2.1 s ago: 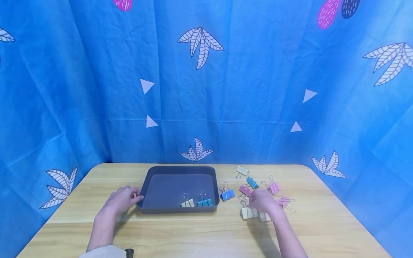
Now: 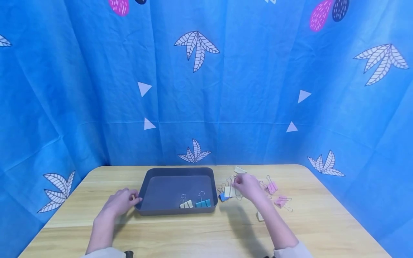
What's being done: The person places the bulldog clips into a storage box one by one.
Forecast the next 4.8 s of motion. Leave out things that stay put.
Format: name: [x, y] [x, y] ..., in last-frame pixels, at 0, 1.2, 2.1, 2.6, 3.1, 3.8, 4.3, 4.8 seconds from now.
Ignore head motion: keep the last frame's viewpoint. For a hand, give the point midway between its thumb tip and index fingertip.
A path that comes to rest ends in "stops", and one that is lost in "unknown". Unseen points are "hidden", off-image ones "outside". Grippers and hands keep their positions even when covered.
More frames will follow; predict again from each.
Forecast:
pale yellow bulldog clip: [232, 191] [209, 187] [205, 197] stops
right hand: [231, 186] [208, 181] [207, 192] [206, 191] [213, 182] [226, 185] [223, 190] [223, 190]

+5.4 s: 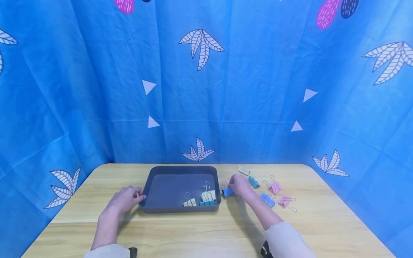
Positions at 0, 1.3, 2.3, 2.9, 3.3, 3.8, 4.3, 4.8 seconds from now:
blue bulldog clip: [228, 192] [216, 175] [207, 185] stops
right hand: [228, 187] [217, 171] [206, 179] [207, 182] [210, 180] [224, 172] [246, 182] [265, 196]

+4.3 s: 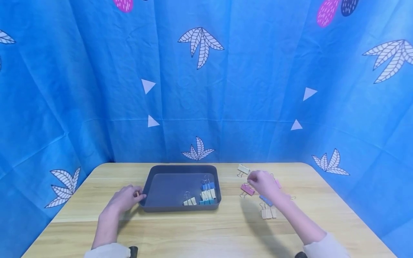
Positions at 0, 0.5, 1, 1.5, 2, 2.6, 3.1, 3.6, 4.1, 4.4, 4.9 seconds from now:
pale yellow bulldog clip: [268, 214] [268, 214] [268, 214] [265, 213] [264, 214] [260, 207] [257, 203] [248, 198] [243, 193] [239, 192] [233, 187]
right hand: [246, 181] [265, 195] [267, 208] [265, 212] [264, 211] [261, 204] [258, 199] [250, 196] [244, 191] [241, 189] [235, 185]

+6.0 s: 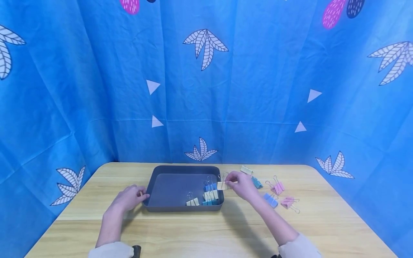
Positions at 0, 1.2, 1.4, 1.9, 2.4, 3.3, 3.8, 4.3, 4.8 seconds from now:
pale yellow bulldog clip: [222, 186] [202, 186] [201, 186] [197, 189] [193, 195] stops
right hand: [223, 183] [203, 183] [201, 183] [196, 185] [192, 190] [198, 189] [214, 180] [233, 174] [246, 184]

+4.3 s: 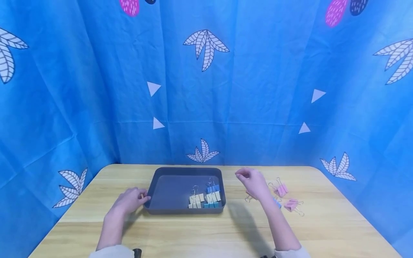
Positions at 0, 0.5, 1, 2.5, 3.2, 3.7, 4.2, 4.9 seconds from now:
pink bulldog clip: [252, 193] [252, 193] [252, 197] [251, 203] [251, 198] [251, 196] [250, 192] [246, 185]
right hand: [234, 175] [248, 186] [248, 198] [250, 200] [250, 195] [250, 193] [250, 189] [246, 181]

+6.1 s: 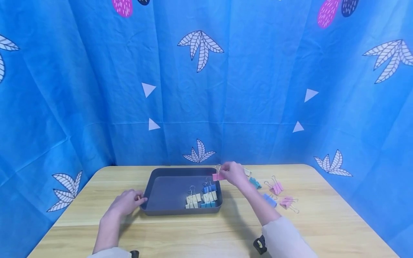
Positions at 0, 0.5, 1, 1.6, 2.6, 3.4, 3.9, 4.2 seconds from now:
pink bulldog clip: [218, 177] [209, 177] [200, 178] [195, 182] [194, 191] stops
right hand: [218, 173] [209, 172] [200, 174] [195, 179] [193, 187] [197, 183] [208, 176] [219, 173]

